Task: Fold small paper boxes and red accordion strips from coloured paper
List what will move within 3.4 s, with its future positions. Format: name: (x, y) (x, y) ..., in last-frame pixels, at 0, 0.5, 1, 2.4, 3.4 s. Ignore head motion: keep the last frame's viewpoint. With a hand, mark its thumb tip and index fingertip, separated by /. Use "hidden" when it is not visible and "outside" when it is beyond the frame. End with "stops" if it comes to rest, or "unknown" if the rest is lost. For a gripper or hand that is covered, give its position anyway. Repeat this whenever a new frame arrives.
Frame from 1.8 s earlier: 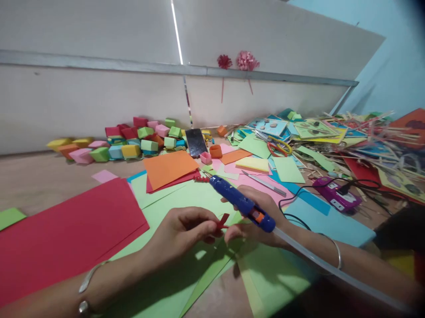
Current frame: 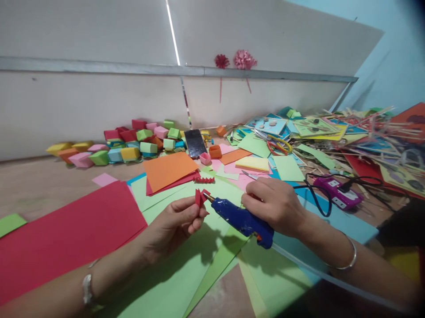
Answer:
blue hot glue gun: (242, 220) (243, 225) (245, 224) (255, 184) (225, 206)
small folded red paper piece: (201, 198) (203, 200) (203, 199) (210, 207) (221, 227)
left hand: (204, 208)/(205, 208) (204, 210)/(206, 209) (205, 209)/(206, 203) (213, 213)/(209, 212) (219, 230)/(214, 230)
right hand: (248, 195)/(248, 203) (246, 200)/(256, 212) (243, 202)/(259, 214) (235, 210)/(250, 200) (219, 238)/(228, 222)

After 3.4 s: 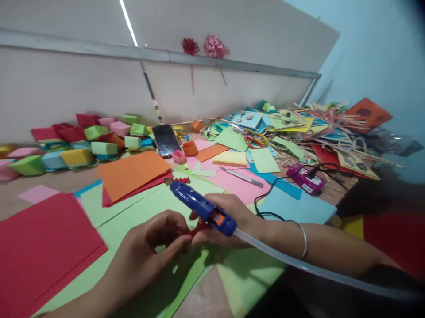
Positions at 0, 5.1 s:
small folded red paper piece: (197, 230) (189, 205)
left hand: (196, 232)/(190, 233) (179, 201)/(187, 206)

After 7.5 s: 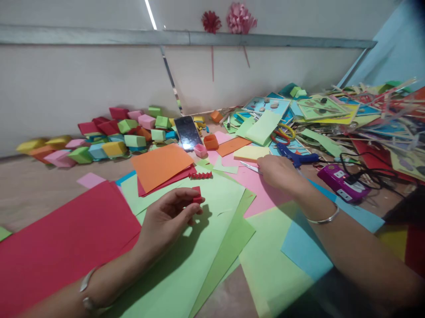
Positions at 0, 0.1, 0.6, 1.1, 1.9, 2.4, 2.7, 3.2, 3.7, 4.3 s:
small folded red paper piece: (197, 194) (197, 194) (200, 196) (205, 202) (205, 203) (204, 206) (205, 206) (205, 207) (207, 207) (202, 207)
silver craft knife: (255, 169) (253, 167) (216, 193) (215, 202) (215, 201) (215, 201) (215, 201) (215, 201) (216, 201) (226, 202)
left hand: (201, 202)/(197, 197) (200, 202)/(197, 197) (199, 204)/(201, 201) (206, 206)/(201, 204) (205, 208)/(205, 209) (204, 209)/(205, 209) (205, 209)/(206, 209) (207, 211)/(207, 210) (212, 212)/(212, 214) (209, 211)/(206, 216)
right hand: (267, 170)/(264, 174) (264, 171)/(264, 175) (226, 197)/(216, 200) (216, 205)/(204, 197) (217, 206)/(204, 203) (218, 205)/(205, 202) (218, 205)/(205, 201) (219, 206)/(207, 202) (219, 204)/(204, 206) (210, 212)/(201, 201)

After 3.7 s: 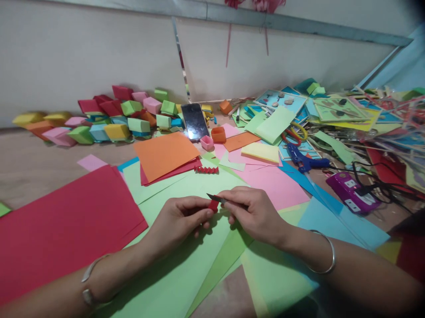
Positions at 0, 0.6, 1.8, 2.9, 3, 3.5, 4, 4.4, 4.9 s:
small folded red paper piece: (213, 206) (209, 206) (198, 202) (208, 206) (208, 207) (209, 206) (210, 208) (204, 212) (201, 217)
silver craft knife: (224, 201) (235, 205) (222, 205) (218, 209) (218, 209) (218, 209) (220, 206) (224, 215) (199, 220)
left hand: (218, 211)/(217, 212) (216, 211)/(212, 215) (200, 205)/(190, 196) (213, 209)/(206, 213) (212, 209)/(206, 212) (210, 208)/(205, 212) (211, 215)/(213, 215) (208, 215)/(211, 221) (203, 216)/(206, 225)
right hand: (226, 204)/(210, 204) (217, 212)/(209, 200) (227, 203)/(213, 184) (221, 208)/(206, 200) (221, 209)/(206, 201) (221, 208)/(206, 202) (226, 205)/(209, 199) (222, 214)/(204, 204) (218, 226)/(200, 210)

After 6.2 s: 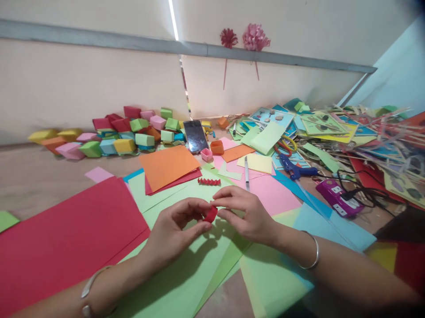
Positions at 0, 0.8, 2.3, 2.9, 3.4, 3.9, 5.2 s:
small folded red paper piece: (211, 214) (212, 216) (220, 207) (231, 184) (231, 185) (228, 197) (223, 204)
left hand: (211, 222)/(209, 210) (212, 221)/(212, 213) (210, 211)/(209, 200) (214, 212)/(210, 207) (235, 197)/(218, 203) (98, 310)/(91, 310) (229, 247)/(226, 245)
right hand: (219, 209)/(208, 207) (221, 213)/(210, 219) (221, 208)/(222, 205) (237, 188)/(232, 190) (234, 185)/(231, 183) (232, 194)/(232, 195) (225, 202)/(225, 201)

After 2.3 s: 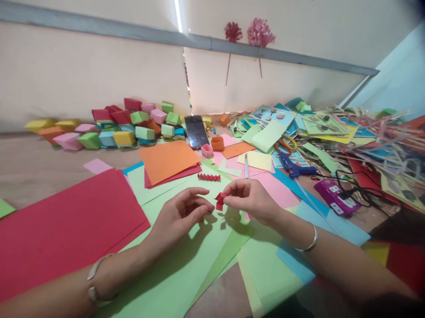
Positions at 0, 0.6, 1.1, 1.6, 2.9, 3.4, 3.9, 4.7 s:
small folded red paper piece: (220, 201) (231, 180) (231, 180) (228, 192) (223, 199) stops
left hand: (210, 205)/(209, 195) (213, 206)/(210, 202) (237, 191)/(219, 197) (98, 297)/(90, 297) (228, 240)/(225, 239) (198, 231)/(198, 226) (193, 202)/(189, 205) (177, 192)/(171, 189)
right hand: (221, 203)/(222, 200) (237, 183)/(232, 185) (234, 181)/(231, 179) (232, 189)/(232, 191) (225, 197)/(225, 196) (225, 200)/(225, 201) stops

